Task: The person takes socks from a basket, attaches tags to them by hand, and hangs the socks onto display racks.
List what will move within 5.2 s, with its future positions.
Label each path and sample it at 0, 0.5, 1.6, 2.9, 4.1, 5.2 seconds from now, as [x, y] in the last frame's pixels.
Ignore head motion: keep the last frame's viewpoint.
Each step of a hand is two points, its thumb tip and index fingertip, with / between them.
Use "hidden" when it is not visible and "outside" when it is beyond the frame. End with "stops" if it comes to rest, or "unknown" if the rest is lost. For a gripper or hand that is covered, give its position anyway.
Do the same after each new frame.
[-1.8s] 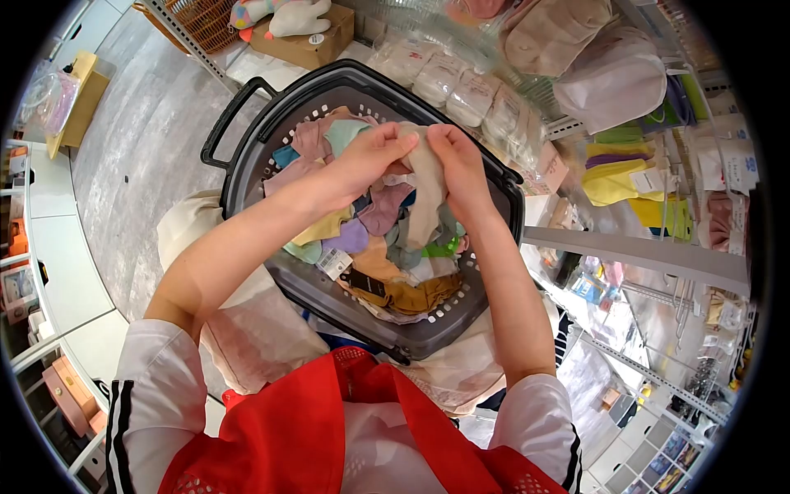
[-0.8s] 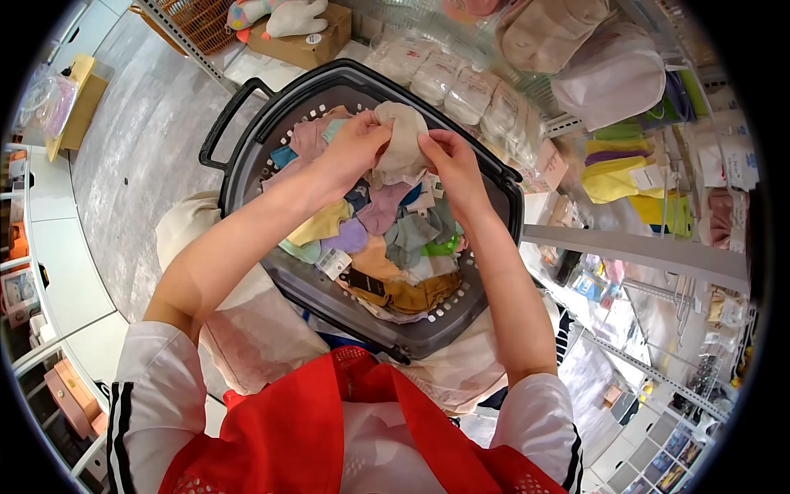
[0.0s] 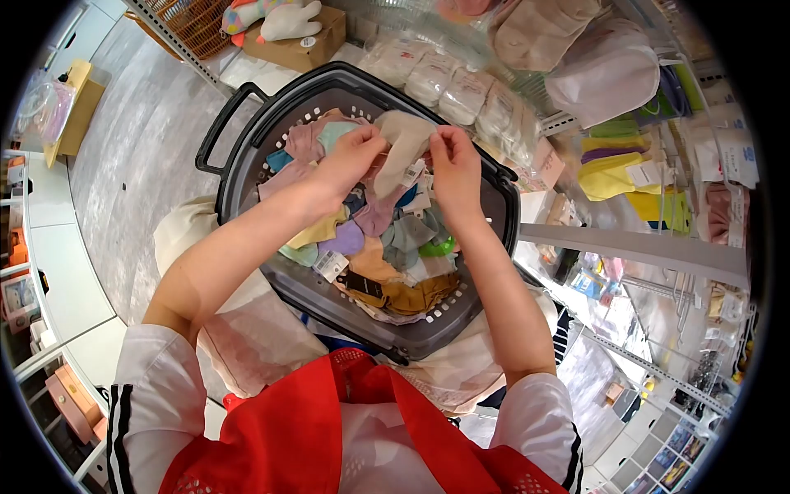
beige ankle socks: [402, 147] [400, 155] [413, 169] [388, 110] [406, 166] [391, 167]
left hand: [387, 141]/[393, 147] [404, 147]/[409, 140] [409, 152]/[408, 151] [338, 80]/[361, 80] [407, 143]/[405, 147] [390, 117]/[397, 128]
right hand: [432, 136]/[430, 136] [421, 140]/[423, 131] [427, 138]/[431, 129] [435, 136]/[437, 127] [429, 128]/[419, 132] [416, 130]/[397, 131]

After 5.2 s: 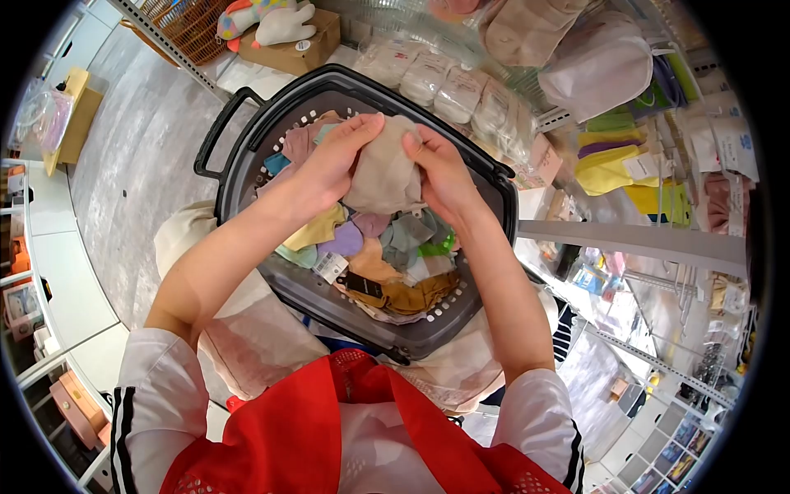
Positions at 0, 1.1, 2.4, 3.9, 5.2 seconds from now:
beige ankle socks: [385, 167] [396, 154] [417, 153] [410, 156] [383, 124]
left hand: [383, 117]/[391, 128] [394, 139]/[389, 136] [410, 170]/[408, 166] [404, 159]/[396, 152] [385, 154]/[395, 121]
right hand: [409, 130]/[391, 131] [411, 147]/[404, 134] [439, 131]/[435, 119] [429, 127]/[420, 123] [414, 133]/[412, 136]

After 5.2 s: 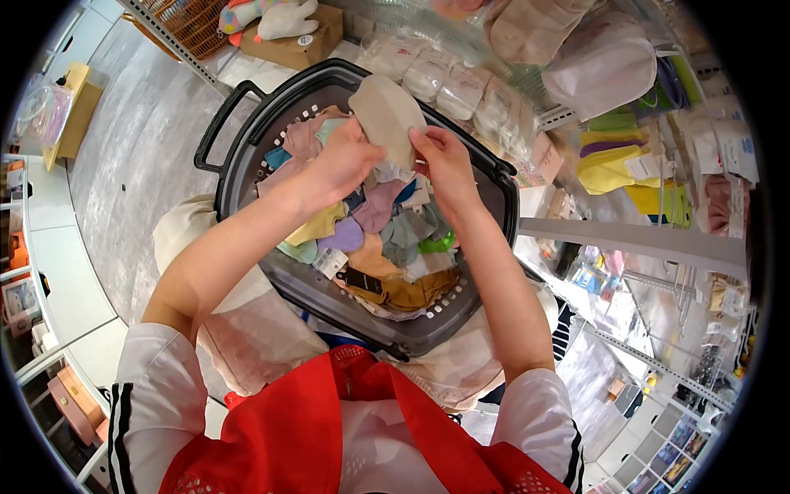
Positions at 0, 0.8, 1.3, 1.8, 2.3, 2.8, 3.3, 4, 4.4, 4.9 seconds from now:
beige ankle socks: [386, 119] [383, 118] [403, 139] [397, 129] [401, 158] [414, 171] [404, 181] [412, 175] [417, 176] [405, 168]
left hand: [388, 148]/[398, 116] [370, 90]/[385, 87] [411, 141]/[410, 126] [398, 133]/[397, 118] [408, 144]/[409, 134] [411, 154]/[404, 136] [396, 144]/[390, 140] [401, 156]/[400, 147] [408, 162]/[406, 156] [411, 168]/[428, 194]
right hand: [417, 128]/[415, 132] [408, 147]/[402, 136] [424, 126]/[418, 124] [414, 135]/[425, 124] [425, 126]/[427, 128] [420, 130]/[423, 133] [412, 133]/[416, 135] [456, 124]/[465, 111] [459, 112]/[459, 109] [469, 108]/[468, 98]

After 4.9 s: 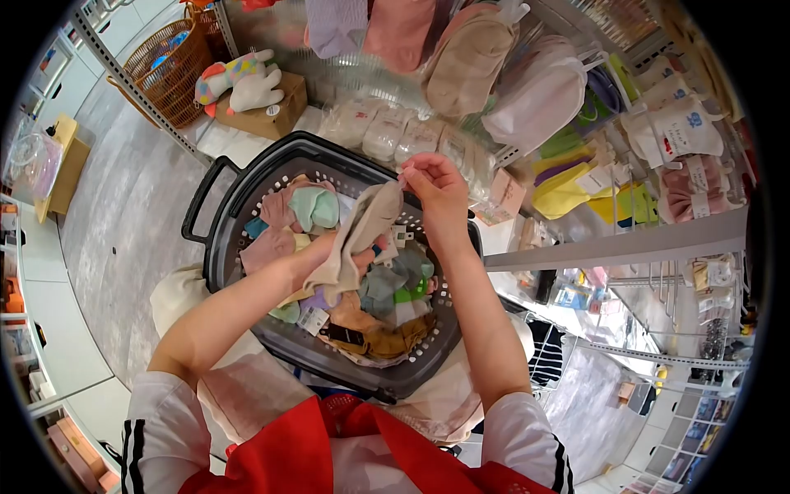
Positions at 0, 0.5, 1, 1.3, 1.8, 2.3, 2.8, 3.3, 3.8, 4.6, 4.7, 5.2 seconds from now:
beige ankle socks: [362, 231] [397, 219] [399, 218] [398, 219] [397, 216] [400, 191] [370, 231] [367, 247] [360, 244] [423, 179] [452, 132] [462, 80]
left hand: [367, 230]/[386, 251] [370, 222]/[397, 238] [371, 234]/[385, 238] [375, 239]/[382, 239] [378, 242]/[382, 237] [369, 233]/[360, 192] [377, 240]/[371, 204] [365, 213]/[377, 219] [359, 206]/[363, 228] [404, 201]/[403, 192] [432, 150]/[435, 151] [442, 95]/[433, 112]
right hand: [410, 169]/[410, 159] [444, 155]/[446, 144] [445, 154]/[446, 144] [448, 153]/[450, 144] [447, 153]/[448, 146] [428, 158]/[430, 152] [374, 190]/[371, 183] [393, 173]/[393, 169] [373, 187]/[372, 186] [481, 110]/[483, 96] [522, 52]/[524, 41] [512, 38]/[516, 26]

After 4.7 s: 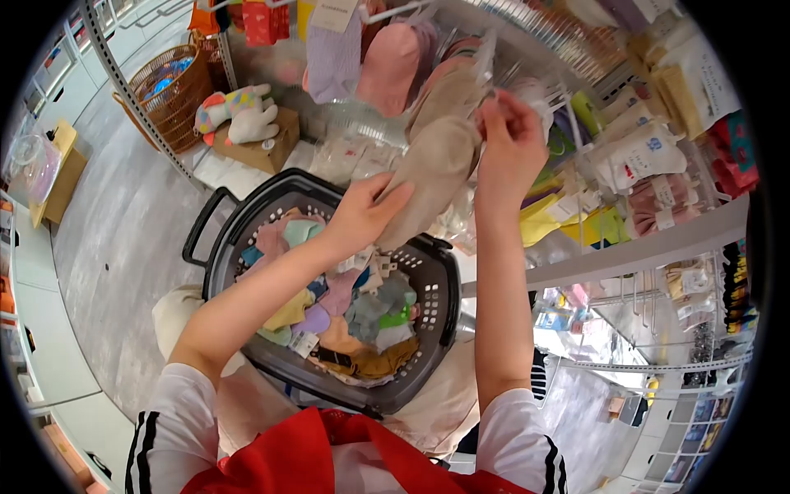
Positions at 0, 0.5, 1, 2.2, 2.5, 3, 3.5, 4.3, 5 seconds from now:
beige ankle socks: [428, 177] [440, 126] [437, 114] [439, 139] [432, 154] stops
pink socks with white label: [339, 289] [339, 289] [339, 289] [339, 289] [339, 289] [344, 287] [343, 289] [328, 252] [318, 280]
left hand: [412, 192]/[415, 192] [423, 141]/[414, 155] [425, 118]/[417, 128] [340, 291]/[340, 283] [322, 295]/[322, 283] [326, 318]/[330, 306] [329, 311]/[334, 307] [288, 234]/[298, 231] [309, 274]/[317, 247]
right hand: [489, 106]/[491, 95] [483, 90]/[488, 78] [457, 90]/[465, 98] [451, 188]/[449, 174] [404, 228]/[414, 206] [378, 287]/[379, 282] [381, 286]/[382, 276] [360, 259]/[360, 255] [327, 312]/[332, 291]

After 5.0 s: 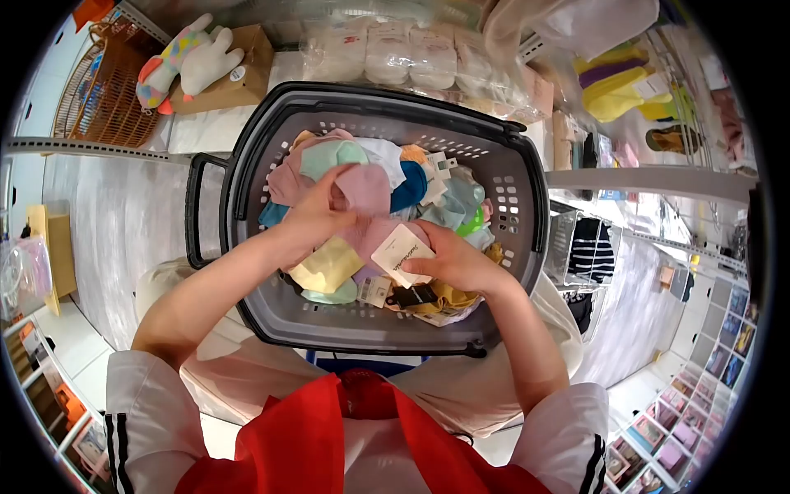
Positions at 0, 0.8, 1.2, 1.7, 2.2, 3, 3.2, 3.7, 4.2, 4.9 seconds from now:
pink socks with white label: [374, 222] [375, 254] [392, 235] [376, 238] [398, 197] [397, 249] [414, 194] outside outside outside
left hand: [359, 217]/[354, 175] [365, 288]/[389, 239] [397, 250]/[398, 233] [400, 226]/[384, 238] [408, 216]/[406, 168] [426, 220]/[427, 194] [432, 214]/[428, 165] [201, 49]/[237, 40] [175, 53]/[214, 53] [197, 72]/[232, 84]
right hand: [405, 266]/[399, 231] [407, 272]/[401, 234] [414, 258]/[423, 213] [445, 193]/[431, 195] [457, 172]/[443, 164] [434, 203]/[430, 185] [488, 118]/[477, 96] unknown

